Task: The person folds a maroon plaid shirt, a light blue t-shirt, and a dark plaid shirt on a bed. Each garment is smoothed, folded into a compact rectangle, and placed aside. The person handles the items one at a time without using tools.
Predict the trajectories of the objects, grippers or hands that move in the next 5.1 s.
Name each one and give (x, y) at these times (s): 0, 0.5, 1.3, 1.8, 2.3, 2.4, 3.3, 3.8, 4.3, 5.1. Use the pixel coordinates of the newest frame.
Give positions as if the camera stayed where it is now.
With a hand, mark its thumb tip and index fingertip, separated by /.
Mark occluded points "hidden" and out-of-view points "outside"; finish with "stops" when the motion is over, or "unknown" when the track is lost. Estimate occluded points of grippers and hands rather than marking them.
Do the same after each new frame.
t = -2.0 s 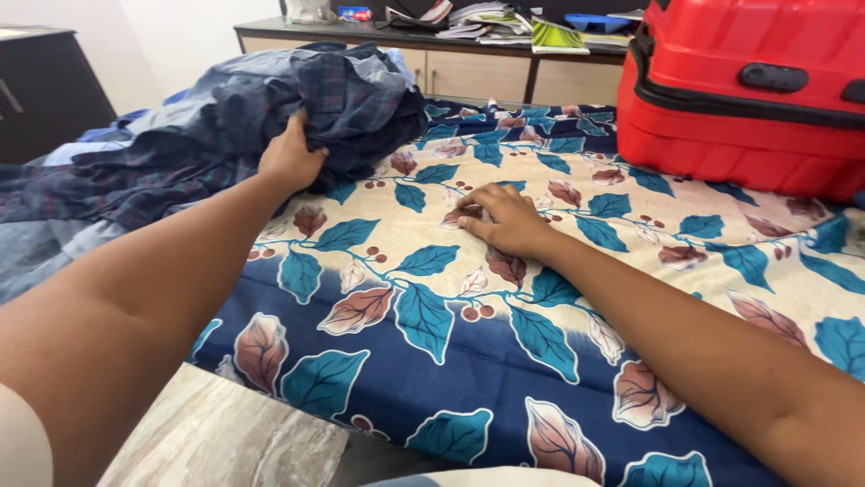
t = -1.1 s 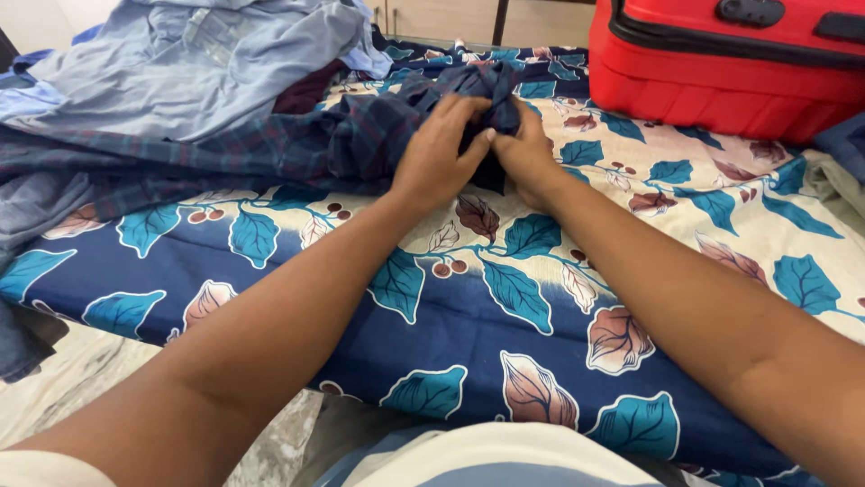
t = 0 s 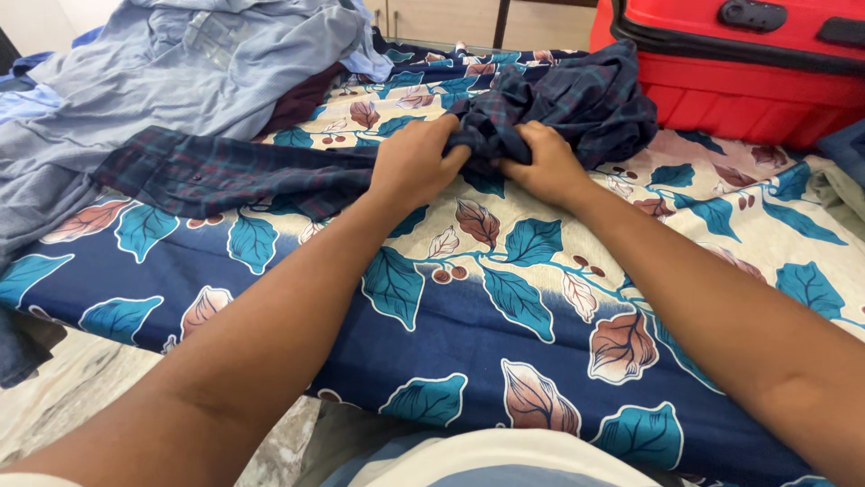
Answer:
dark navy plaid shirt: (507, 119) (506, 131) (516, 122) (494, 147) (522, 170) (528, 171) (464, 145) (444, 152) (487, 155) (479, 186)
left hand: (465, 151)/(451, 137) (483, 183)/(477, 164) (452, 157)/(463, 108) (543, 237)/(551, 213) (546, 109)/(541, 88) (543, 117)/(539, 106) (329, 71)/(334, 64) (309, 100)/(299, 78) (340, 88)/(326, 75) (386, 88)/(386, 103)
right hand: (500, 164)/(509, 140) (591, 109)/(575, 116) (461, 153)/(458, 148) (540, 103)/(553, 103) (539, 148)/(542, 119) (537, 150)/(538, 128) (540, 113)/(535, 109) (551, 131)/(562, 149) (660, 129)/(690, 119) (493, 267)/(502, 266)

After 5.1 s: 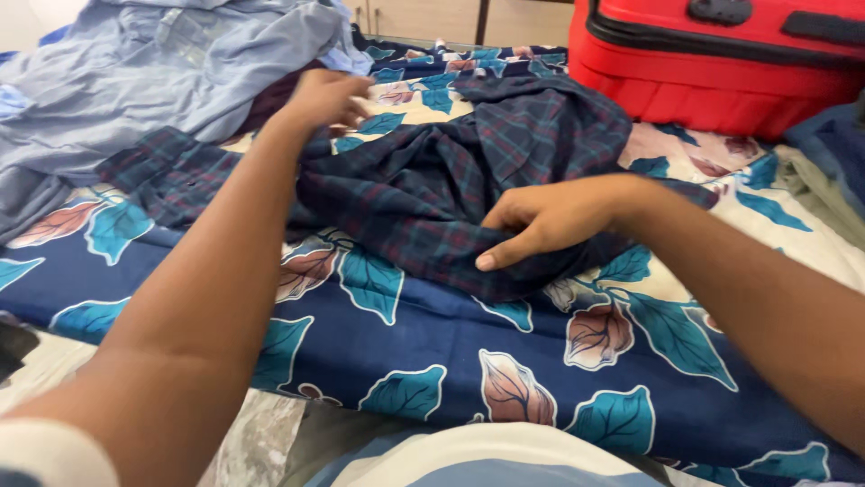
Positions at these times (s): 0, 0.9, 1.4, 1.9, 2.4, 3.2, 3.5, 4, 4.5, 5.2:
dark navy plaid shirt: (466, 183) (483, 177) (488, 180) (479, 183) (482, 190) (491, 175) (488, 178) (498, 171) (490, 177) (487, 187)
left hand: (372, 86)/(373, 101) (370, 86)/(365, 78) (434, 69)/(417, 41) (442, 76)/(417, 60) (452, 94)/(438, 73) (407, 84)/(409, 81) (395, 90)/(399, 87) (394, 75)/(398, 67) (346, 77)/(348, 67) (397, 156)/(392, 120)
right hand: (482, 263)/(491, 262) (628, 129)/(633, 110) (530, 67)/(515, 63) (543, 109)/(555, 96) (462, 115)/(450, 94) (589, 83)/(602, 58) (611, 153)/(619, 118) (710, 68)/(724, 40) (726, 116)/(732, 100) (636, 178)/(638, 138)

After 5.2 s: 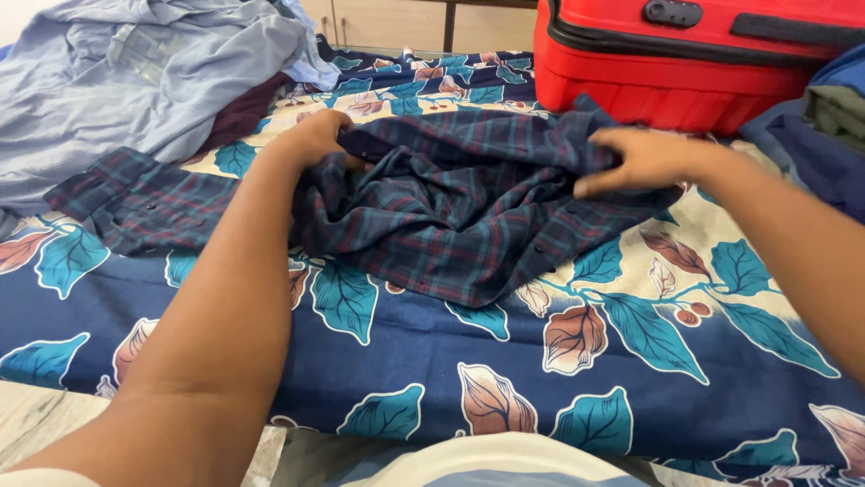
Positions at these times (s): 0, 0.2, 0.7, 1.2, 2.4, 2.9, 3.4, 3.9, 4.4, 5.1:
dark navy plaid shirt: (453, 200) (451, 199) (446, 201) (469, 196) (445, 164) (454, 179) (445, 172) (431, 152) (419, 139) (440, 147)
left hand: (359, 174)/(353, 137) (344, 141)/(339, 109) (355, 123)/(374, 108) (431, 201)/(432, 190) (284, 50)/(278, 42) (357, 144)/(328, 113) (331, 91)/(326, 72) (396, 145)/(372, 140) (325, 120)/(316, 116) (129, 218)/(97, 203)
right hand: (596, 185)/(596, 146) (592, 175)/(584, 151) (552, 174)/(546, 161) (563, 245)/(562, 232) (714, 150)/(709, 136) (687, 178)/(669, 168) (533, 162)/(532, 150) (446, 169)/(446, 146) (435, 162)/(442, 142) (466, 175)/(449, 156)

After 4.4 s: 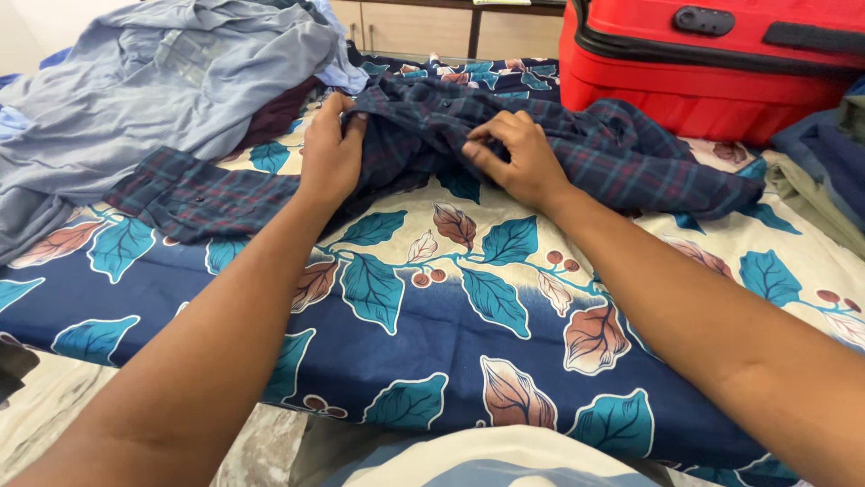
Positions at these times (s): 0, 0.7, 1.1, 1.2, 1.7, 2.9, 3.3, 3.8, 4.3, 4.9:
dark navy plaid shirt: (453, 135) (472, 143) (462, 153) (459, 157) (468, 176) (463, 190) (466, 194) (468, 195) (474, 186) (486, 184)
left hand: (364, 115)/(355, 111) (184, 201)/(155, 186) (315, 149)/(300, 161) (343, 152)/(337, 154) (408, 149)/(386, 107) (386, 16)/(427, 37) (416, 78)/(440, 73) (448, 88)/(437, 79) (473, 70)/(455, 59) (464, 114)/(435, 73)
right hand: (468, 158)/(475, 139) (496, 173)/(481, 154) (494, 170)/(478, 150) (496, 169)/(479, 149) (532, 225)/(505, 232) (436, 115)/(434, 120) (429, 167)/(425, 167) (437, 168)/(426, 167) (528, 46)/(505, 60) (474, 77)/(475, 68)

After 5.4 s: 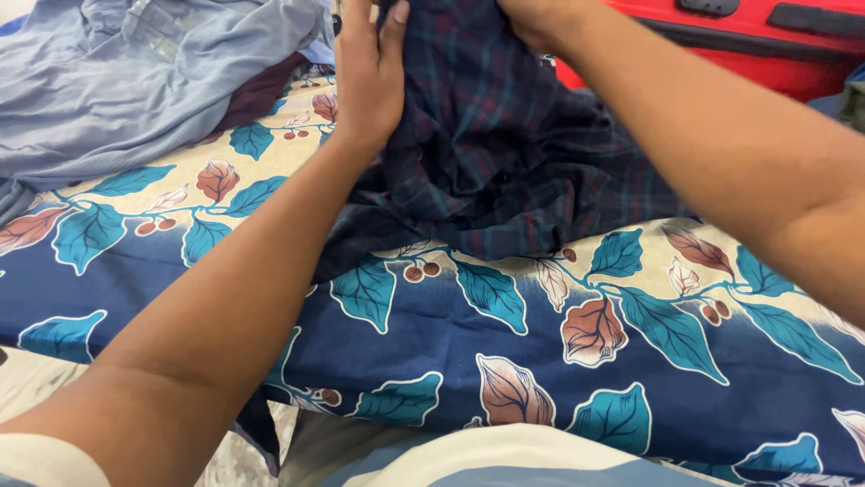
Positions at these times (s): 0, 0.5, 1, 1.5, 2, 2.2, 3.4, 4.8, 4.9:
dark navy plaid shirt: (480, 156) (485, 157) (475, 188) (483, 181) (480, 164) (480, 165) (485, 170) (495, 163) (496, 164)
left hand: (402, 6)/outside (408, 29)/(394, 30) (416, 68)/(422, 86) (425, 108)/(420, 10) (428, 103)/(392, 37) (415, 113)/(395, 90) (413, 139)/(389, 102) (441, 150)/(434, 130) (437, 148)/(429, 130)

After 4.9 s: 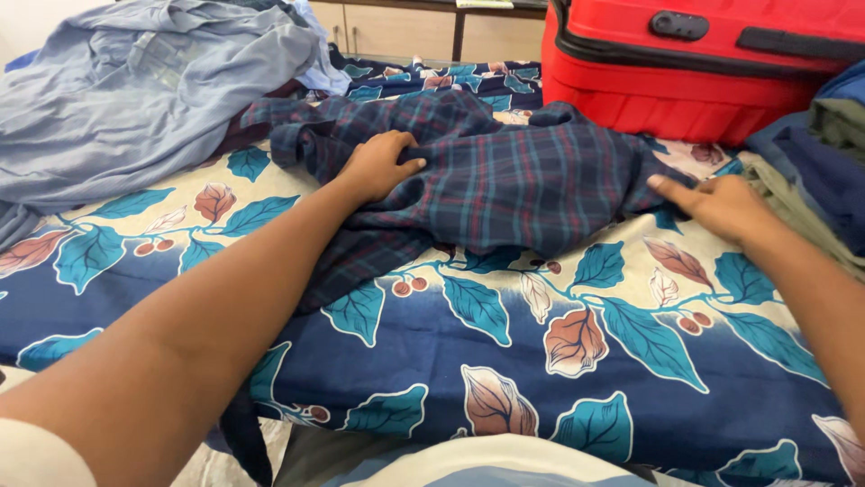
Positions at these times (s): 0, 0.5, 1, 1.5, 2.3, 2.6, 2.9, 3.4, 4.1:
dark navy plaid shirt: (480, 179) (484, 177) (488, 191) (471, 191) (464, 210) (464, 209) (464, 204) (468, 212) (480, 191)
left hand: (421, 164)/(414, 148) (401, 125)/(397, 126) (420, 142)/(405, 142) (330, 139)/(295, 120) (351, 159)/(326, 95) (356, 157)/(333, 128) (354, 136)/(348, 112) (390, 135)/(379, 124) (378, 156)/(374, 137)
right hand: (660, 188)/(692, 210) (750, 141)/(716, 147) (753, 178)/(762, 161) (667, 161)/(661, 152) (409, 175)/(417, 176) (444, 177)/(449, 150) (484, 159)/(477, 150) (406, 149)/(410, 116) (707, 96)/(694, 73)

